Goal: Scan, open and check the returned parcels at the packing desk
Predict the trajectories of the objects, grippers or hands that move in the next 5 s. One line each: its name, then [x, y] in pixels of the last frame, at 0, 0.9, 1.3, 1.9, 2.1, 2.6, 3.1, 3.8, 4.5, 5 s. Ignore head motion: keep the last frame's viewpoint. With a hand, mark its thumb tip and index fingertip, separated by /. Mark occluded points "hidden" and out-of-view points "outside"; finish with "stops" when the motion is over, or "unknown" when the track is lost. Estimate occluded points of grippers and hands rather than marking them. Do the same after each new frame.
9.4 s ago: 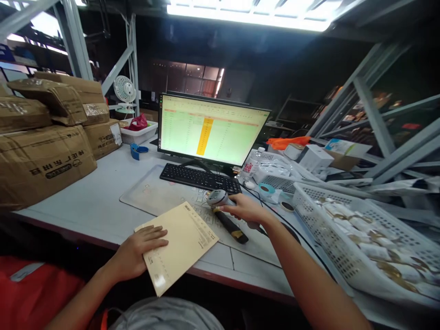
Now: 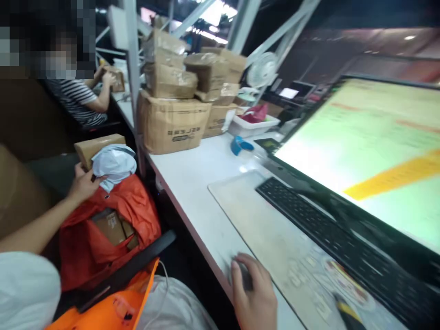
small brown cardboard box: [96, 148] [237, 171] [209, 165] stops
grey plastic mailer bag: [114, 165] [322, 265] [335, 294] [315, 296] [287, 263] [286, 264] [304, 304] [269, 298] [248, 283] [277, 277]
left hand: [109, 175]/[103, 173] [234, 172]/[222, 178] [262, 255]/[272, 216] [265, 236]/[263, 234] [251, 210]/[250, 208] [258, 251]/[268, 225] [257, 295]/[311, 283] [220, 240]/[235, 244] [222, 290]/[259, 249] [273, 285]/[273, 238]
right hand: [234, 263]/[235, 260] [359, 306]/[352, 279] outside/[367, 323] unknown

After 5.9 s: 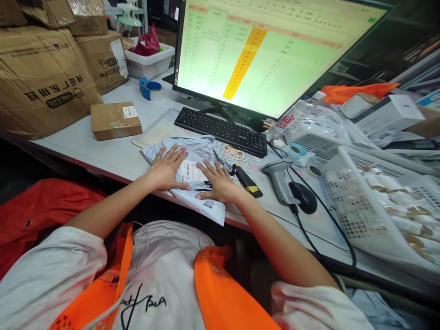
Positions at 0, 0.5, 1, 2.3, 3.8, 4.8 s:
grey barcode scanner: [280, 182] [281, 173] [282, 158] [285, 147] [325, 193] [325, 193]
black and yellow utility knife: [247, 182] [247, 182] [247, 182] [247, 182] [241, 168] [243, 142]
grey plastic mailer bag: [192, 172] [195, 172] [195, 173] [196, 176] hidden [168, 145]
left hand: [189, 186]/[188, 152] [188, 187]/[187, 152] [188, 187]/[188, 152] [190, 188]/[188, 162] unknown
right hand: [196, 198]/[196, 163] [269, 172]/[282, 165] [268, 169]/[272, 174] [268, 151]/[268, 141] [241, 171]/[240, 163] [239, 153]/[235, 142]

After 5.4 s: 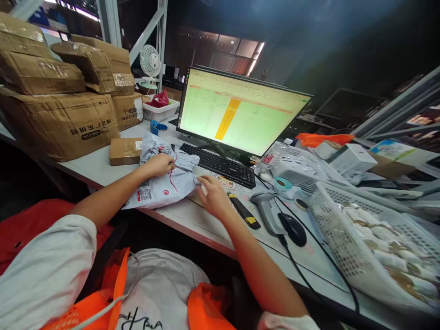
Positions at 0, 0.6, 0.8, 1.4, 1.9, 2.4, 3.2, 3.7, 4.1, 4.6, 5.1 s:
grey plastic mailer bag: [166, 176] [174, 171] [179, 174] [178, 188] [193, 200] [196, 198] hidden hidden hidden hidden hidden
pale yellow soft pouch: hidden hidden hidden hidden [178, 198] [183, 196] [152, 162] [166, 177] [172, 180] [179, 180] [190, 176]
left hand: [175, 167]/[171, 169] [181, 156]/[178, 158] [186, 155]/[183, 158] [174, 140]/[169, 145] [174, 150]/[170, 152] [180, 206]/[180, 196] [148, 164]/[145, 159] [163, 173]/[162, 168] [169, 174]/[165, 168] [162, 160]/[166, 164] [175, 161]/[175, 163]
right hand: [198, 187]/[195, 179] [175, 176]/[177, 173] [179, 183]/[180, 182] [173, 227]/[172, 231] [220, 226]/[213, 219] [193, 188]/[202, 174] unknown

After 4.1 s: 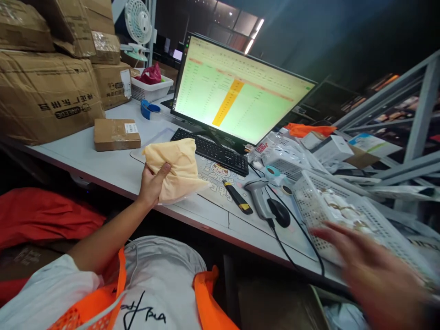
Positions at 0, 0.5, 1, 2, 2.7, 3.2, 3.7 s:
pale yellow soft pouch: [175, 170] [181, 169] [189, 164] [198, 166] [204, 170] [193, 168] [198, 157]
left hand: [170, 163]/[163, 155] [160, 147]/[164, 151] [172, 147]/[172, 149] [199, 169]/[199, 169] [191, 165]/[187, 164] [203, 179]/[202, 177] [154, 145]/[153, 145]

